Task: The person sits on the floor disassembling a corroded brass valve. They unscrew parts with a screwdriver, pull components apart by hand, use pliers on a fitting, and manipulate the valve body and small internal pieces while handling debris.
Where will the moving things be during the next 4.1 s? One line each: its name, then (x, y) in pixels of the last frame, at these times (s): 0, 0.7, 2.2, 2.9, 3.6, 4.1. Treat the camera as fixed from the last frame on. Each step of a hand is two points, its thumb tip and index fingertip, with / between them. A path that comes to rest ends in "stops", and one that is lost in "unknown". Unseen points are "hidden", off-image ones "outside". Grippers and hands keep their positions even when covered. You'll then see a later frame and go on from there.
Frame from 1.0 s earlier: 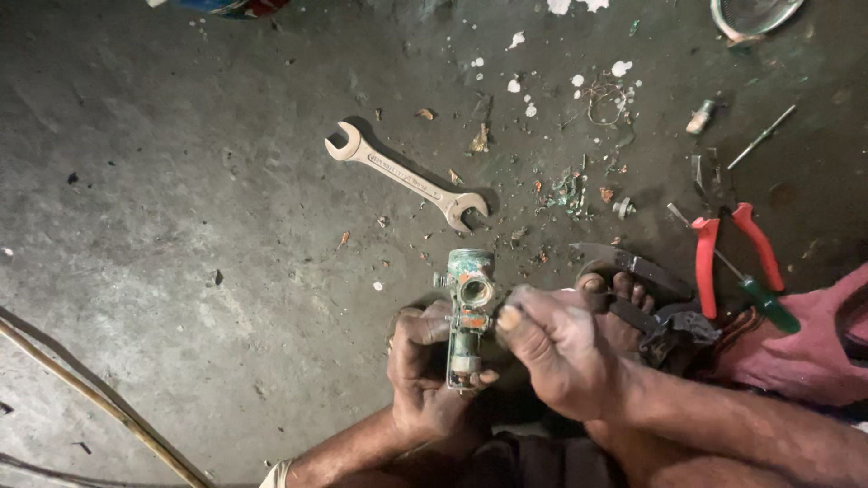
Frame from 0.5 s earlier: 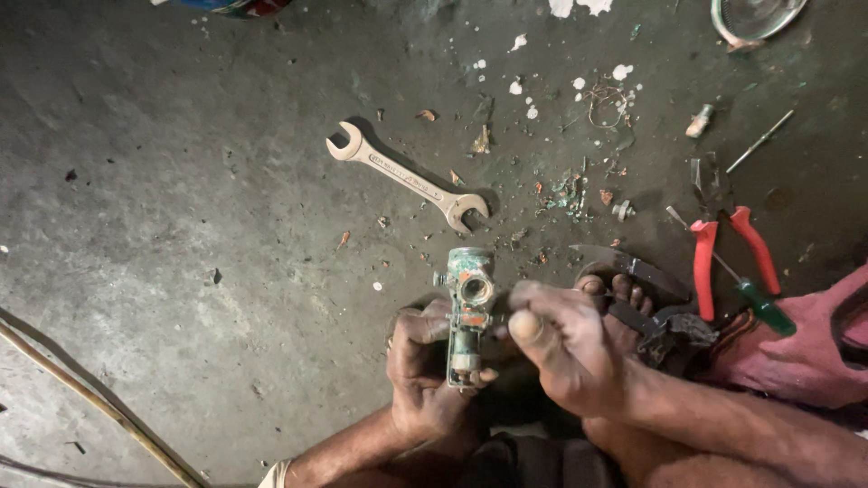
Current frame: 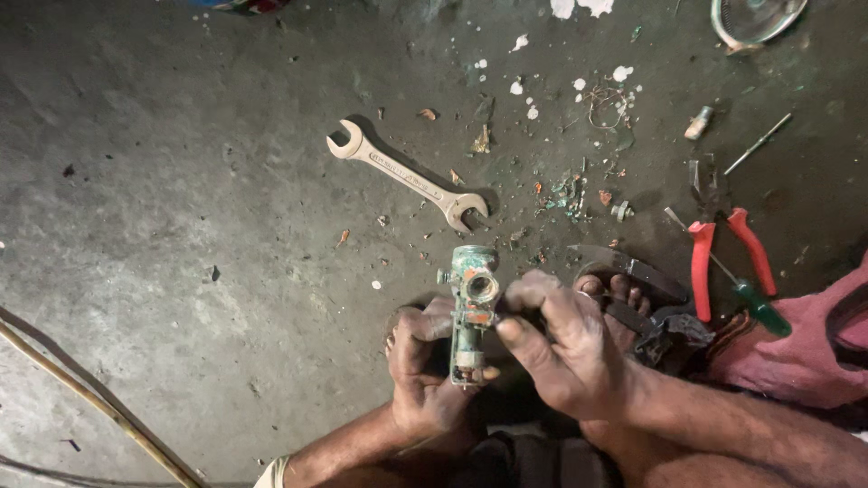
right hand: (519, 328)/(524, 317) (505, 319)/(513, 335) (515, 336)/(522, 317) (516, 317)/(527, 343) (510, 333)/(527, 322) (509, 338)/(515, 317)

